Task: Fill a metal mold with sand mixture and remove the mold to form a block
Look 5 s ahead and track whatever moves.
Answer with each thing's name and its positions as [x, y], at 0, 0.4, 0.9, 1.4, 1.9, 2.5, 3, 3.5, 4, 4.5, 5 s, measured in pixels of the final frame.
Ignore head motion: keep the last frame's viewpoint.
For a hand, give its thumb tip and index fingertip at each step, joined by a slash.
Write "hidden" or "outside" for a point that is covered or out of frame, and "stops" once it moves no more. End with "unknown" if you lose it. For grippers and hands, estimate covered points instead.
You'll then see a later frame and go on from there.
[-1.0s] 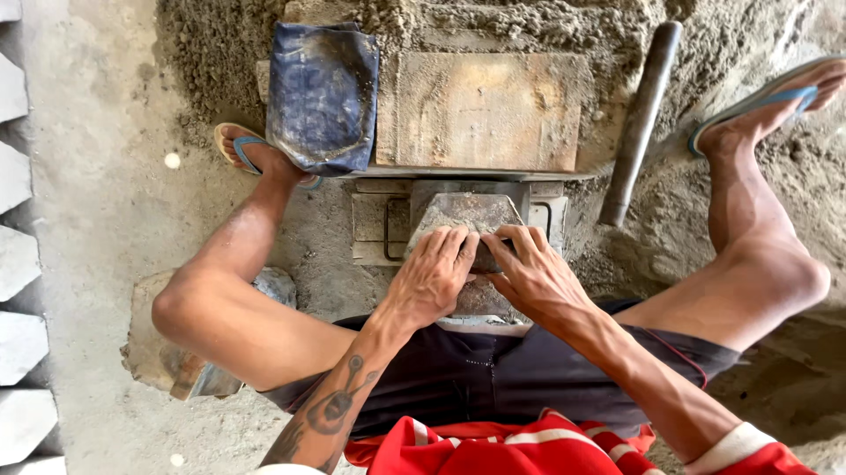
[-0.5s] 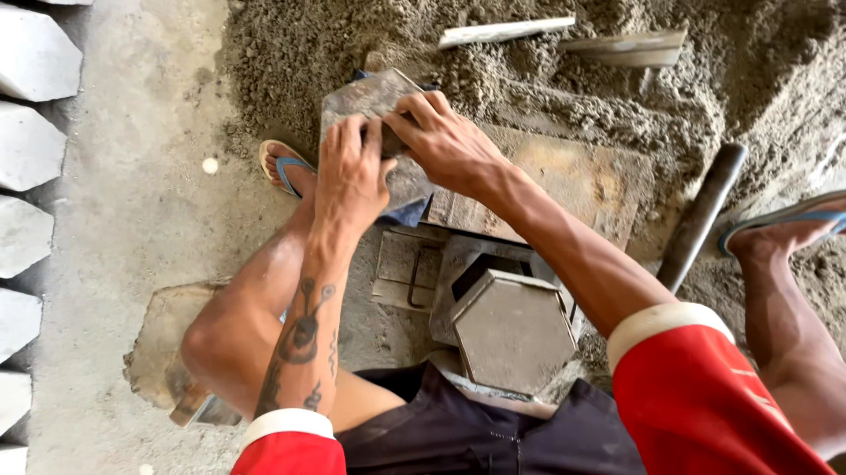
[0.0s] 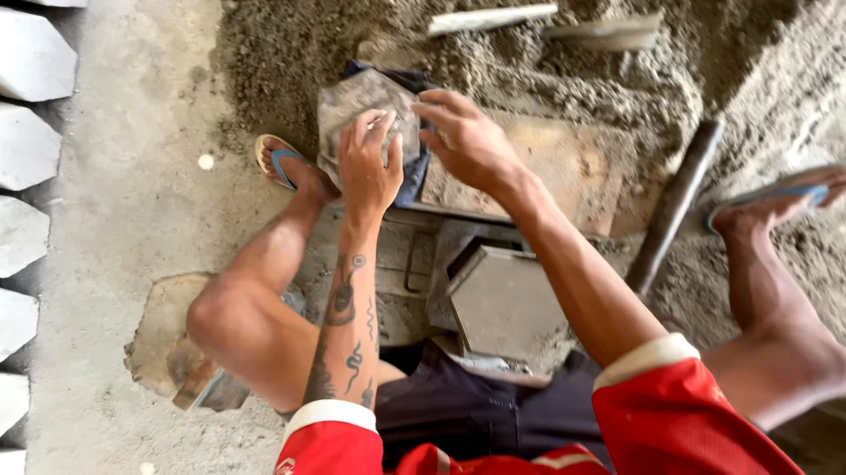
fresh hexagonal sand-cement block: [510, 307] [510, 307] [497, 296] [513, 256] hidden hidden hidden hidden hidden hidden hidden
left hand: [397, 142]/[388, 120] [413, 246]/[433, 231] [410, 242]/[452, 232] [371, 189]/[452, 171] unknown
right hand: [423, 145]/[413, 116] [637, 283]/[606, 259] [603, 295]/[557, 269] [670, 200]/[569, 196] unknown

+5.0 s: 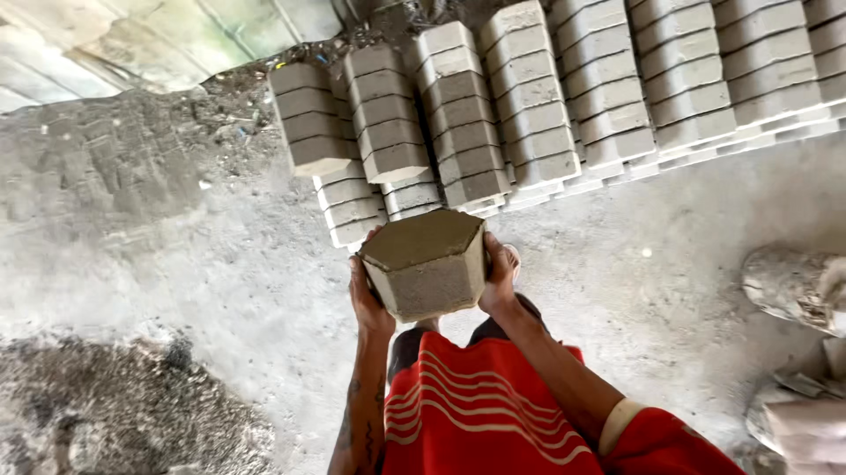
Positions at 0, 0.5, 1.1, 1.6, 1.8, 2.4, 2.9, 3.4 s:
fresh hexagonal sand-cement block: [426, 263] [355, 251] [316, 191] [337, 193] [344, 195] [335, 192] [317, 182] [317, 182]
left hand: [358, 255]/[379, 225] [288, 236]/[307, 224] [282, 188]/[298, 181] [300, 189]/[315, 196] [304, 193]/[318, 200] [305, 195]/[316, 196] [278, 195]/[298, 198] [306, 189]/[288, 196]
right hand: [486, 237]/[489, 262] [420, 235]/[435, 247] [354, 183]/[346, 184] [379, 186]/[377, 186] [385, 186]/[382, 186] [364, 176]/[361, 177] [347, 171]/[359, 178] [326, 185]/[357, 178]

